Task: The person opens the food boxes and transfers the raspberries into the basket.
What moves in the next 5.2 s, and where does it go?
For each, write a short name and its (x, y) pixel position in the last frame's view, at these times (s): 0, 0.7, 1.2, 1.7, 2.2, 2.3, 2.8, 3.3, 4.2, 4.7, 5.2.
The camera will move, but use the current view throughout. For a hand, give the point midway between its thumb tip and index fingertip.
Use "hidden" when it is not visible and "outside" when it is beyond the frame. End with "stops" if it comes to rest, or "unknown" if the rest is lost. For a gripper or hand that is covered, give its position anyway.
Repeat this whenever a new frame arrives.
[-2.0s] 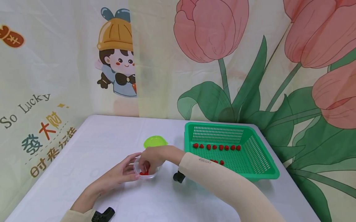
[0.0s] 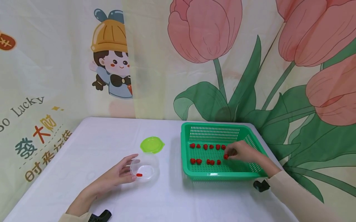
right hand: (216, 156) (215, 159) (216, 160) (214, 154) (191, 147) (184, 147) (154, 153) (140, 161) (132, 170) (130, 173) (131, 173)

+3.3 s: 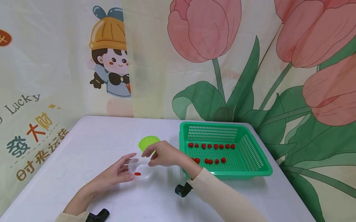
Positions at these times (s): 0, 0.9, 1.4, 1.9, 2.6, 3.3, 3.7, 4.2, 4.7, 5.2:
small red raspberry: (137, 174) (137, 174) (137, 174) (137, 174) (141, 169) (163, 162) (189, 151) (221, 149) (231, 154) (233, 158)
right hand: (138, 159) (130, 169) (128, 172) (128, 173) (132, 169) (154, 162) (180, 152) (211, 149) (221, 153) (222, 157)

